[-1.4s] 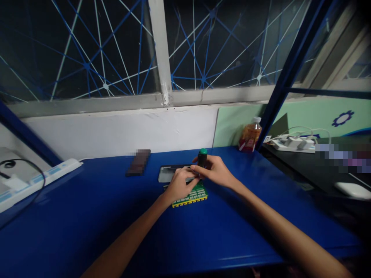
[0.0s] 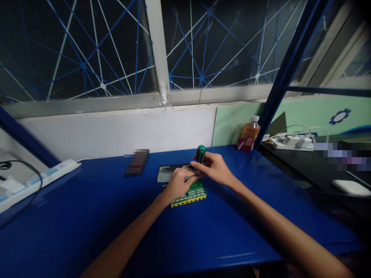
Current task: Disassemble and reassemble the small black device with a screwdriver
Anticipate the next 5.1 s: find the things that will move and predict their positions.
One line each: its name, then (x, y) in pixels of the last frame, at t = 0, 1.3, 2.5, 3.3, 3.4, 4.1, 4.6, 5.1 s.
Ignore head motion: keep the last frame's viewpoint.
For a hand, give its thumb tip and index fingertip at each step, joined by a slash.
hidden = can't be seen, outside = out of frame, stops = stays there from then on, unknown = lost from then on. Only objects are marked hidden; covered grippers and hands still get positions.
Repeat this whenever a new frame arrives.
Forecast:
green and black screwdriver: (200, 158) (222, 144) (191, 168) (190, 170) stops
left hand: (199, 177)/(202, 179) (207, 173)/(211, 169) (189, 189)/(193, 190) stops
right hand: (193, 163)/(194, 163) (216, 143)/(220, 149) (183, 178)/(189, 179) (184, 181)/(189, 180) (184, 181)/(190, 178) (183, 187)/(184, 178) stops

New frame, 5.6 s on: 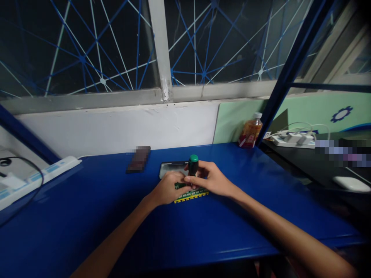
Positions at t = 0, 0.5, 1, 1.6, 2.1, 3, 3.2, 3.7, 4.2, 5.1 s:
green and black screwdriver: (193, 169) (192, 169) (195, 168) (196, 167) (197, 164) (233, 136) (230, 138) (201, 148) (177, 159) (175, 161)
left hand: (193, 188)/(194, 188) (191, 187)/(194, 190) (192, 187)/(196, 187) (192, 188)/(196, 188) (193, 187)/(196, 186) (211, 179)/(218, 177) (214, 179)/(219, 176) (181, 177)/(184, 172) (175, 180)/(178, 180) (176, 180)/(178, 180)
right hand: (187, 181)/(188, 176) (186, 182)/(187, 174) (187, 179)/(186, 170) (188, 177)/(187, 170) (191, 170)/(190, 166) (226, 135)/(226, 137) (223, 137)/(226, 141) (194, 150)/(198, 155) (169, 165)/(177, 167) (168, 168)/(175, 169)

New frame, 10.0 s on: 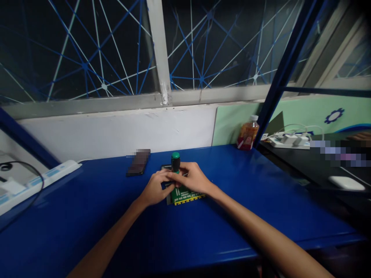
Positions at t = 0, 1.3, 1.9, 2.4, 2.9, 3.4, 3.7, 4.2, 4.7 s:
green and black screwdriver: (176, 165) (178, 164) (184, 157) (184, 157) (215, 146) (225, 158) (221, 162) (208, 167) (208, 167)
left hand: (175, 183)/(178, 185) (175, 181)/(178, 184) (176, 183)/(179, 178) (178, 184)/(179, 182) (183, 180)/(187, 178) (215, 180)/(220, 179) (210, 183)/(213, 178) (184, 210)/(184, 186) (180, 208)/(179, 185)
right hand: (170, 174)/(171, 176) (172, 171)/(173, 172) (177, 163)/(178, 167) (177, 163)/(179, 168) (207, 149)/(211, 153) (213, 158)/(221, 165) (212, 164)/(219, 169) (207, 168)/(216, 172) (209, 162)/(216, 162)

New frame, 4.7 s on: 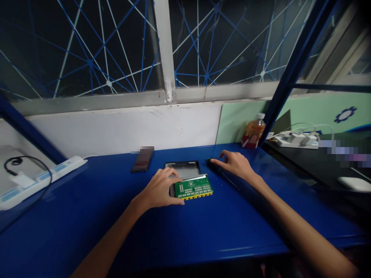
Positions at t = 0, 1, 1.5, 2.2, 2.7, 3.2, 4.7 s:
green circuit board with yellow ports: (194, 188) (191, 188) (191, 176) (190, 165) (191, 162) (191, 162) (187, 167)
left hand: (184, 205)/(184, 183) (183, 201)/(182, 181) (182, 189)/(180, 169) (180, 178)/(175, 158) (178, 174)/(173, 154) (178, 174)/(173, 156) (171, 163)/(167, 182)
right hand: (213, 160)/(221, 160) (206, 203)/(203, 179) (206, 184)/(204, 167) (205, 173)/(204, 157) (206, 170)/(205, 153) (205, 167)/(206, 155) (205, 164)/(210, 177)

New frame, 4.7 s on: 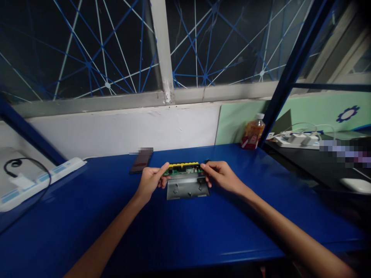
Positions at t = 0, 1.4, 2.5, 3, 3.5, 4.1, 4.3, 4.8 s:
green circuit board with yellow ports: (184, 168) (184, 163) (187, 166) (188, 165) (190, 171) (192, 185) (191, 189) (190, 192)
left hand: (169, 165)/(165, 184) (168, 165)/(168, 179) (172, 166)/(175, 186) (172, 167)/(170, 184) (176, 178)/(177, 173) (179, 198)/(182, 176) (179, 205)/(183, 182) (178, 206)/(183, 183)
right hand: (202, 165)/(208, 178) (204, 166)/(204, 171) (208, 159)/(206, 165) (203, 167)/(203, 163) (202, 171)/(200, 169) (206, 194)/(201, 174) (205, 201)/(201, 179) (205, 203)/(199, 181)

